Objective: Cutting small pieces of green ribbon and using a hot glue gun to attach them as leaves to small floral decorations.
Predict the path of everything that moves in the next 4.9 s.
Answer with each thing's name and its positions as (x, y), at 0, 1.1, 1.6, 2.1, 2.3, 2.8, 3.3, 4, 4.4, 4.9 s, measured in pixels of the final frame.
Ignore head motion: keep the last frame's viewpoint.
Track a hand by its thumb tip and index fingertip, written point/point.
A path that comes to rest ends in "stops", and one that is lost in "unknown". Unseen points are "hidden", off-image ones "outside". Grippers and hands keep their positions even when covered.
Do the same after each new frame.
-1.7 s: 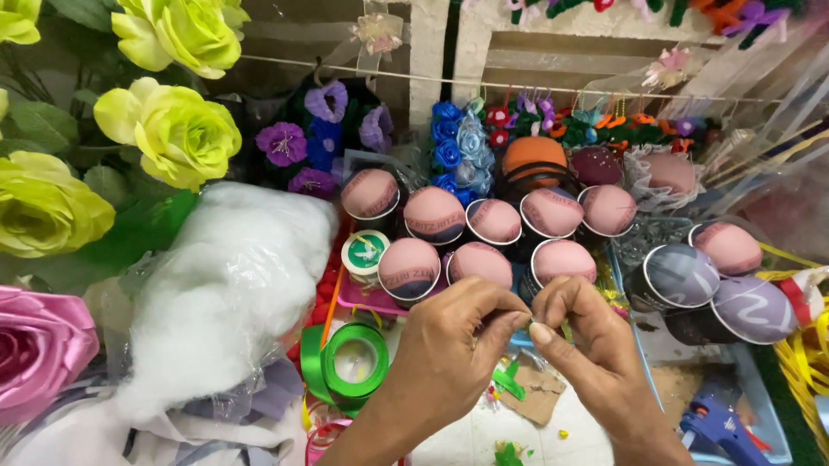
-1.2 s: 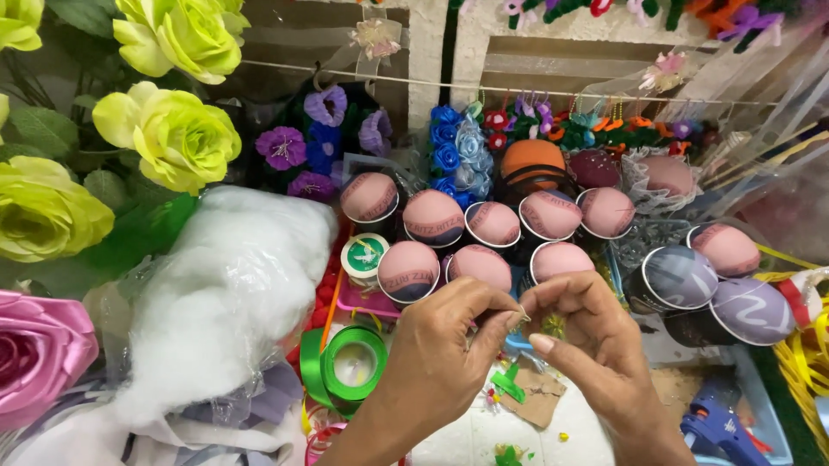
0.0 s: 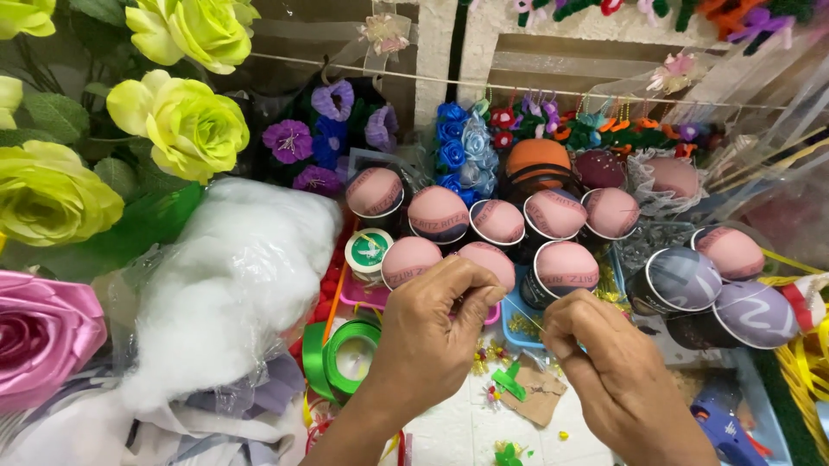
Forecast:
thin pale thread: (525, 315) (664, 340) (630, 300) (608, 316) (615, 310) (469, 310) (458, 341) (523, 363) (489, 352) (437, 329)
left hand: (496, 284)/(495, 303) (463, 310)/(459, 325) (404, 259)/(406, 267) (388, 264)/(387, 273) (372, 259)/(369, 273) (308, 224)/(318, 236) (371, 270)/(378, 284) (496, 351)/(499, 363) (412, 272)/(427, 292) (326, 253)/(343, 270)
right hand: (565, 337)/(561, 356) outside outside unknown

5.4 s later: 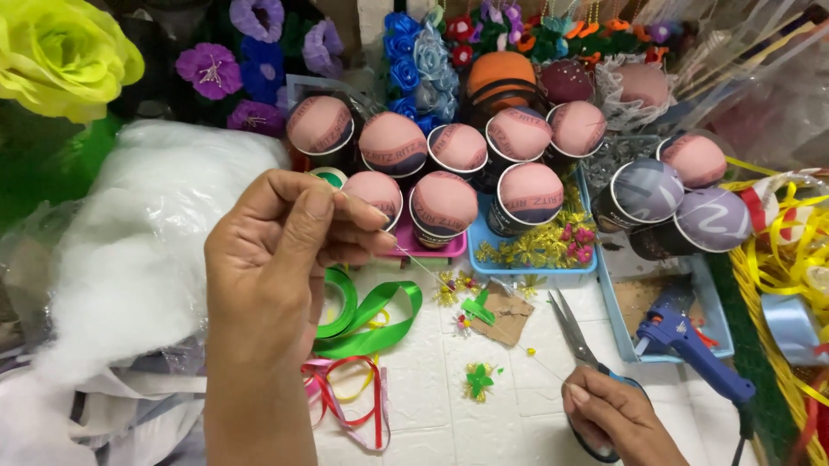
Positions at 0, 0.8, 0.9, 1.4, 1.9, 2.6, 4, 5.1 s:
thin pale thread: (443, 282) (541, 370) (540, 363) (519, 328) (506, 322) (515, 337) (529, 313) (531, 309)
left hand: (323, 191)/(337, 210) (536, 388)/(561, 313) (539, 381)/(556, 339) (520, 333)/(517, 338) (505, 322)/(500, 331) (506, 332)/(499, 331) (512, 310)/(512, 308) (518, 309)/(515, 307)
right hand: (571, 386)/(570, 415) (566, 380)/(567, 399) (561, 370)/(565, 389) (584, 364)/(568, 341) (685, 455)/(667, 413) (525, 336)/(528, 341) (543, 326)/(529, 335) (551, 323)/(541, 333)

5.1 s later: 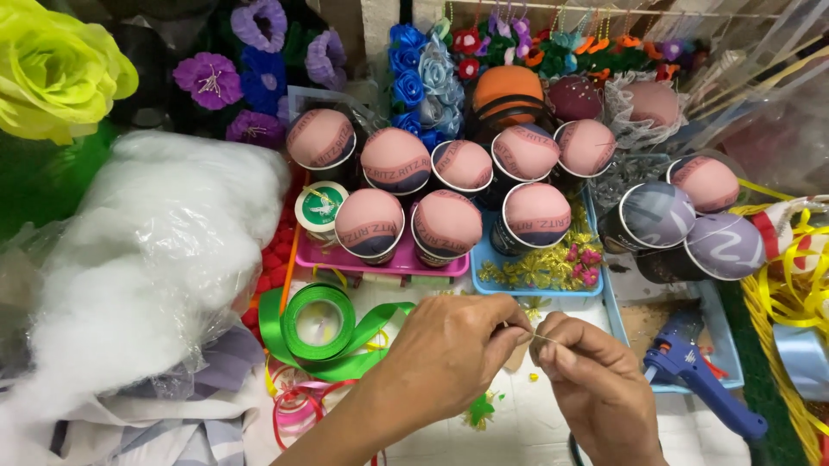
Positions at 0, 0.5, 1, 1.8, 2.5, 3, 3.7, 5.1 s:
thin pale thread: (538, 337) (542, 334) (535, 339) (544, 336) (548, 347) (546, 340) (509, 371) (498, 371)
left hand: (524, 337)/(521, 334) (535, 346)/(523, 348) (529, 322)/(526, 329) (540, 329)/(540, 333) (535, 326)/(537, 335) (541, 330)/(542, 335) (497, 368)/(502, 370) (486, 371)/(497, 360)
right hand: (558, 352)/(547, 361) (550, 331)/(544, 339) (546, 348)/(530, 363) (552, 350)/(552, 363) (551, 362)/(542, 363) (553, 348)/(542, 359) (513, 380)/(521, 386) (505, 365)/(513, 383)

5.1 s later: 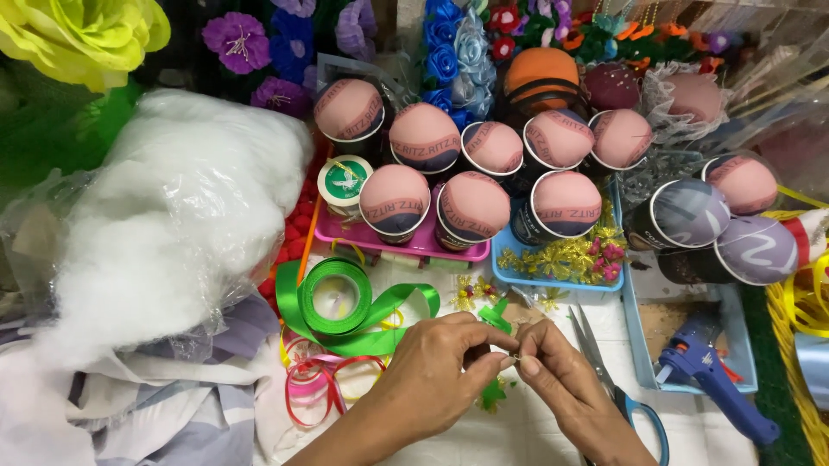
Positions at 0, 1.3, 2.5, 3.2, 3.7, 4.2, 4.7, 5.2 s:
thin pale thread: (516, 357) (508, 351) (477, 365) (379, 380) (610, 395) (609, 406) (638, 433) outside
left hand: (505, 356)/(515, 346) (503, 355)/(512, 365) (468, 358)/(477, 376) (258, 356)/(280, 366) (371, 451)/outside outside outside outside
right hand: (523, 352)/(529, 371) (521, 363)/(514, 355) (487, 410)/(463, 363) (574, 383)/(580, 404) (667, 375)/(659, 399) (693, 383)/(677, 380) (803, 431)/(802, 412) outside

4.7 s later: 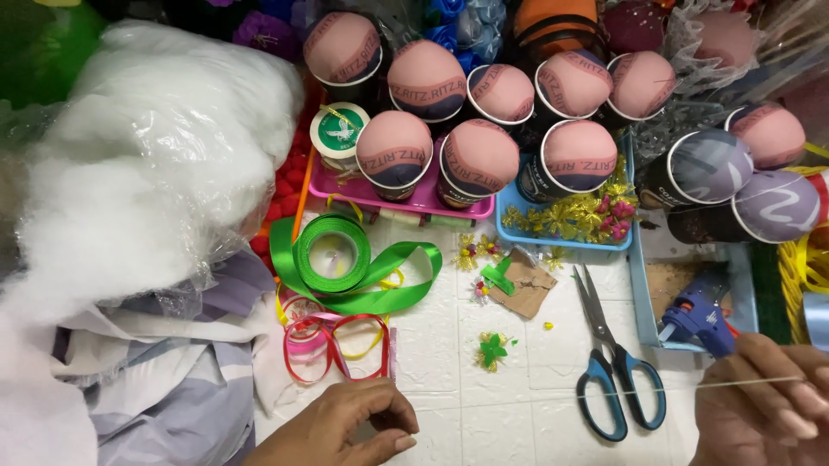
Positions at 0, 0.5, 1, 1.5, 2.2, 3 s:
thin pale thread: (648, 391) (623, 445) (506, 431) (459, 411) hidden hidden
thin red ribbon: (334, 343) (334, 343) (305, 336) (370, 377) (364, 416) (490, 327)
thin pink ribbon: (306, 335) (306, 335) (303, 340) (402, 382) (400, 389) (309, 335)
small gold flower with green leaves: (491, 351) (491, 351) (491, 351) (491, 351) (521, 322) hidden
left hand: (413, 438)/(407, 434) outside (382, 365)/(393, 342) (369, 357)/(373, 346) (363, 365)/(384, 334) (484, 335)/(484, 332)
right hand: (827, 388)/(827, 370) (680, 436)/(664, 458) (571, 410)/(549, 435) (549, 378)/(546, 383) (538, 368)/(509, 341) (529, 335)/(503, 327)

